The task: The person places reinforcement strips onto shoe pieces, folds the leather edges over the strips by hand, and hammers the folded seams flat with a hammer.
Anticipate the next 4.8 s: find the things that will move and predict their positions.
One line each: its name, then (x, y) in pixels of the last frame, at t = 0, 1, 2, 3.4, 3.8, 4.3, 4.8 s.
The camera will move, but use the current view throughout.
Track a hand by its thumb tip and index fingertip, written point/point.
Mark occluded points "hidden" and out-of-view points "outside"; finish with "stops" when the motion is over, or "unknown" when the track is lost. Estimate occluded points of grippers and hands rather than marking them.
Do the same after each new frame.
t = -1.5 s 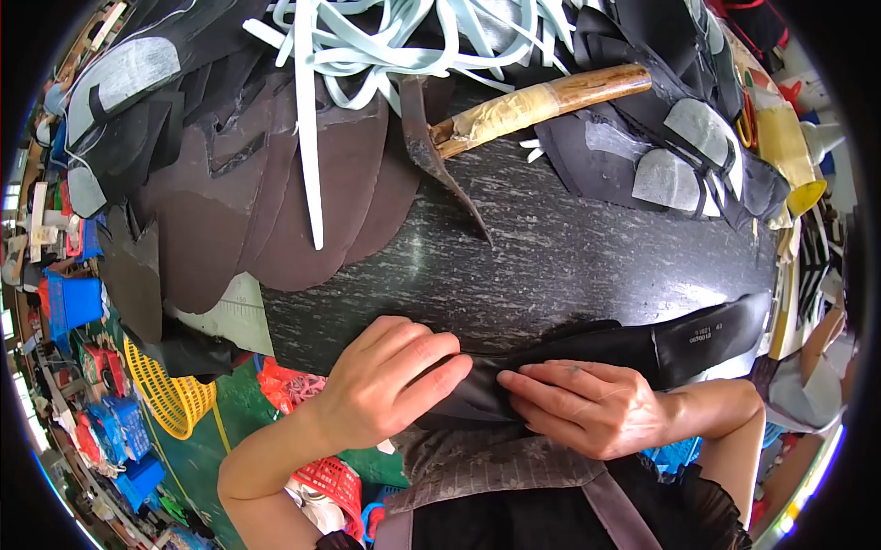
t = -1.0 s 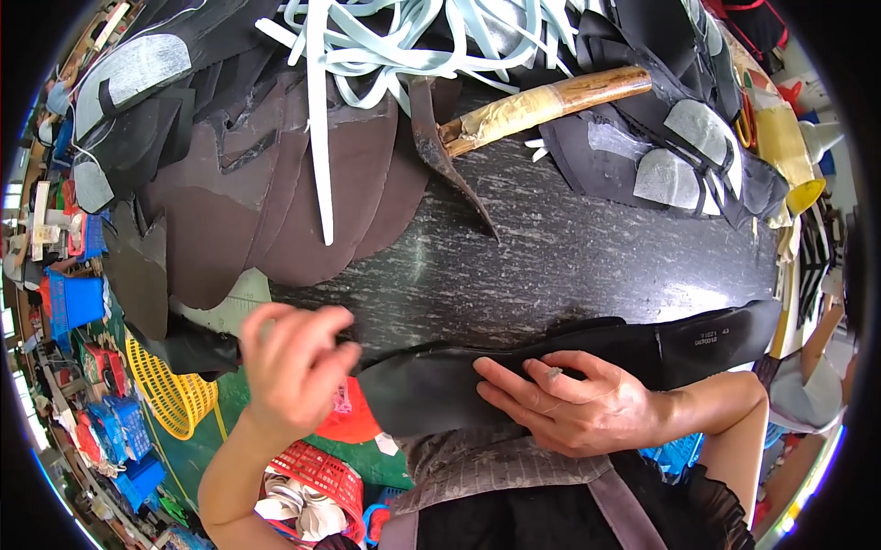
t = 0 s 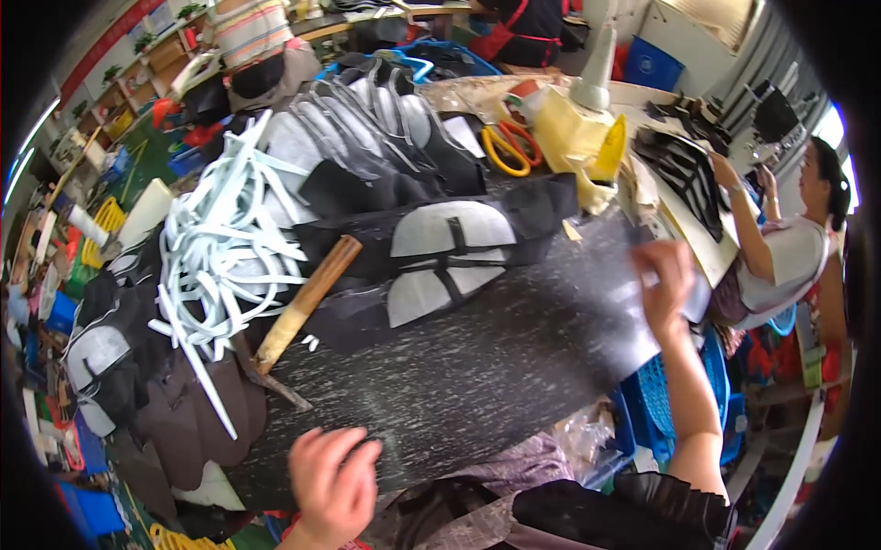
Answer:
black leather shoe upper: (617, 296) (654, 227) stops
black leather shoe upper: (443, 227) (442, 222) (357, 447) (395, 421) (391, 430) (384, 440) (382, 444)
pale blue reinforcement strip: (197, 364) (197, 364) (234, 406) (433, 438) (415, 452) (417, 448) (408, 450)
left hand: (372, 472)/(372, 446) (429, 325)/(426, 276) (271, 418)/(269, 394) (410, 459)/(405, 441) (376, 472)/(373, 465) (434, 548)/(424, 533) (362, 505)/(361, 492)
right hand: (635, 258)/(639, 252) (488, 231)/(469, 202) (420, 469)/(369, 383) (472, 451)/(440, 444) (463, 468)/(427, 445) (435, 484)/(409, 466) (425, 482)/(395, 463)

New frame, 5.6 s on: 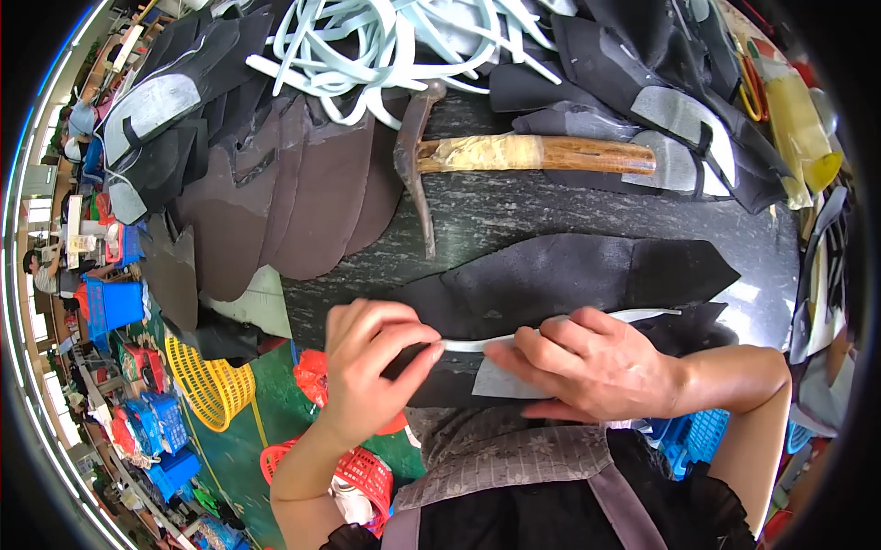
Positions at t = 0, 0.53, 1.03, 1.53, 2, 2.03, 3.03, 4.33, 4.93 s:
black leather shoe upper: (530, 319) (550, 320) (540, 351) (534, 353) (541, 354) (542, 353) (538, 382) (578, 356) (580, 351)
pale blue reinforcement strip: (523, 337) (554, 333) (448, 347) (479, 357) (491, 358) (491, 357) hidden hidden hidden
left hand: (444, 369)/(434, 341) (520, 411)/(536, 370) (604, 375)/(611, 355) (604, 353)/(632, 300) (605, 358)/(636, 300) (606, 359)/(636, 299) (602, 384)/(629, 354) (518, 383)/(535, 357) (504, 379)/(537, 352)
right hand: (541, 396)/(510, 349) (572, 393)/(568, 354) (580, 407)/(575, 387) (631, 375)/(628, 344) (654, 331)/(666, 319) (654, 331)/(666, 321) (672, 334)/(663, 317) (640, 391)/(627, 346) (594, 396)/(590, 381)

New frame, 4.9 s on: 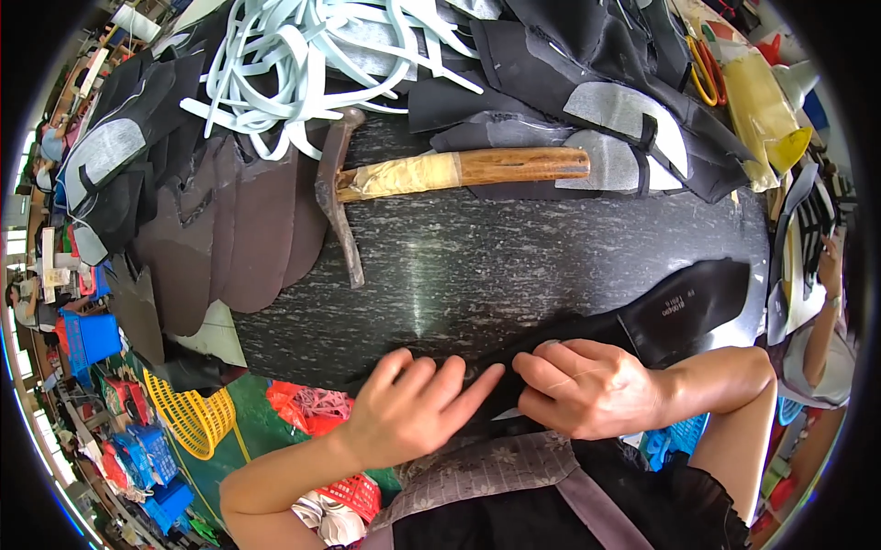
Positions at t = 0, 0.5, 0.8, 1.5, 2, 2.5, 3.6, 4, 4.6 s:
black leather shoe upper: (530, 360) (518, 367) (504, 371) (545, 358) (576, 342) (790, 241) (786, 251) stops
black leather shoe upper: (619, 107) (619, 107) (619, 107) (619, 107) (619, 107) (619, 107) (491, 308) (525, 306) (525, 306)
pale blue reinforcement strip: hidden hidden hidden hidden hidden hidden outside (549, 427) (568, 346)
left hand: (451, 394)/(481, 366) (417, 396)/(434, 366) (405, 397)/(424, 379) (520, 429)/(542, 344) (505, 418)/(530, 385) (532, 366)/(561, 350) outside (521, 423)/(545, 404) (515, 375)/(522, 364)
right hand: (546, 405)/(540, 390) (521, 406)/(491, 389) (524, 402)/(481, 391) (565, 396)/(559, 375) (575, 405)/(575, 396) (779, 269)/(785, 263) (521, 395)/(499, 344) (581, 445)/(583, 427) (625, 320)/(635, 309)

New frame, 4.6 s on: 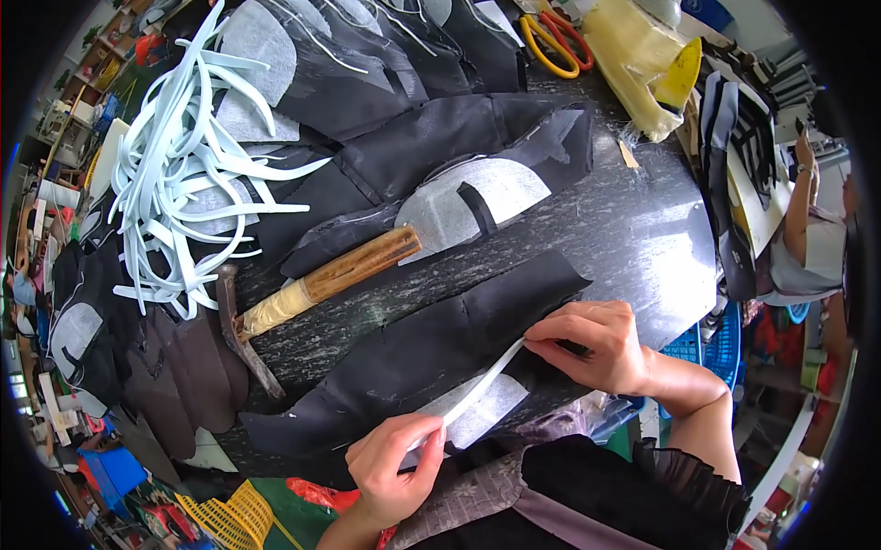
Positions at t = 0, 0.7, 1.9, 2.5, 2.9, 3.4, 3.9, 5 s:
black leather shoe upper: (440, 364) (435, 371) (429, 383) (426, 378) (442, 371) (434, 375) (426, 378) (418, 408)
pale blue reinforcement strip: (475, 392) (456, 384) (425, 400) (444, 393) (455, 385) (442, 393) (438, 392) (390, 428)
left hand: (438, 428)/(434, 421) (432, 412)/(429, 399) (358, 442)/(353, 434) (430, 462)/(431, 427) (369, 407)/(363, 362) (329, 393)/(300, 371) (180, 394)/(160, 334) (503, 379)/(502, 333)
right hand: (532, 346)/(535, 335) (527, 380)/(493, 372) (440, 441)/(397, 424) (487, 449)/(464, 428) (490, 430)/(461, 408) (488, 426)/(457, 408) (486, 427)/(454, 407) (546, 358)/(557, 337)

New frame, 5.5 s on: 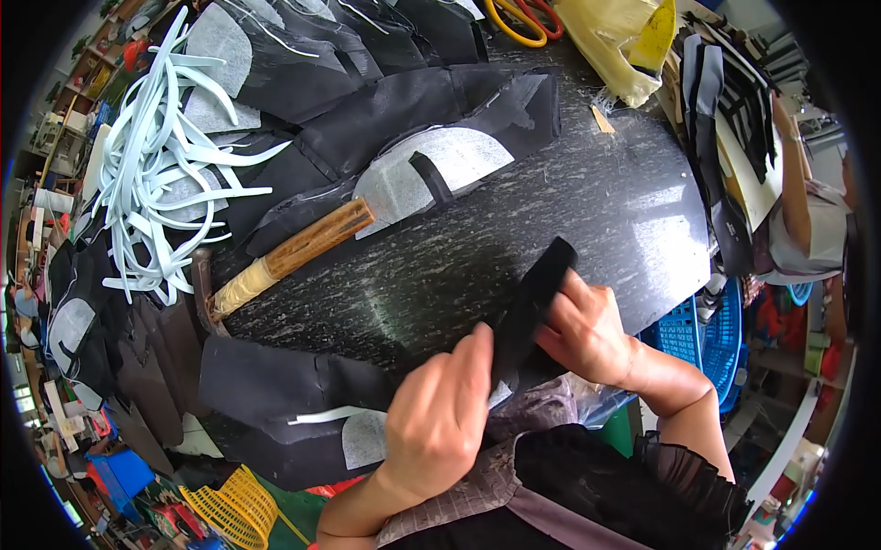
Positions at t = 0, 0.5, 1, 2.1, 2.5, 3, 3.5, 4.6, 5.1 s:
black leather shoe upper: (385, 396) (407, 413) (391, 400) (435, 379) (429, 385) (424, 397) (448, 379) (709, 136) (709, 136)
black leather shoe upper: (406, 144) (406, 144) (406, 144) (406, 144) (406, 144) (406, 144) (406, 144) (406, 144) (474, 278)
pale blue reinforcement strip: (344, 412) (337, 430) (335, 420) hidden hidden hidden hidden hidden hidden
left hand: (473, 382)/(479, 332) (487, 400)/(502, 362) (445, 419)/(444, 383) (378, 424)/(391, 395) (350, 437)/(349, 415) (330, 446)/(339, 425) (429, 452)/(413, 382) (388, 276)/(379, 201) (267, 246)/(260, 213)
right hand: (527, 320)/(523, 301) (544, 326)/(516, 327) (507, 416)/(459, 354) (481, 404)/(437, 387) (447, 431)/(434, 418) (448, 441)/(379, 432) (467, 414)/(433, 397) (567, 189)/(553, 138) (467, 370)/(447, 352)

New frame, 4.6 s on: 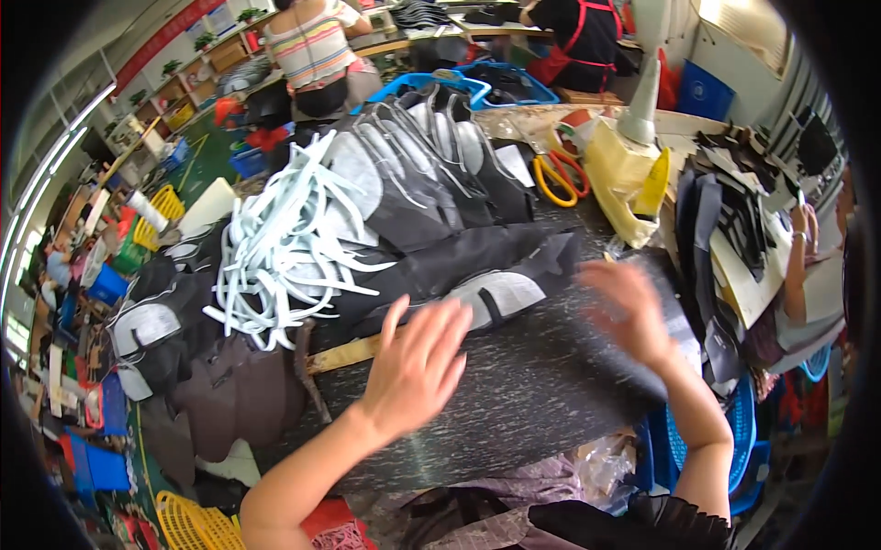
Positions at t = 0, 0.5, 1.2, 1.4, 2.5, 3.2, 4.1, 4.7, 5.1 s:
black leather shoe upper: (468, 275) (517, 376) (440, 438) (446, 440) (446, 440) (446, 440) (458, 448) stops
pale blue reinforcement strip: hidden (422, 291) (422, 291) (428, 301) (456, 307) (475, 442) (464, 437) (435, 448) (433, 450)
pale blue reinforcement strip: hidden (421, 274) (424, 271) (435, 269) (430, 294) (443, 289) stops
left hand: (462, 364)/(468, 312) (382, 324)/(384, 301) (404, 285)/(403, 278) (416, 295)/(422, 287) (406, 340)/(404, 314) (458, 471)/(456, 441) (443, 468)/(445, 454) (408, 477)/(405, 469) (388, 484)/(390, 478)
right hand: (590, 316)/(581, 280) (508, 433)/(497, 415) (470, 424)/(457, 405) (454, 289)/(452, 277) (478, 311)/(463, 296) (528, 445)/(522, 434) (531, 442)/(508, 429) (486, 480)/(460, 466) (467, 494)/(440, 474)

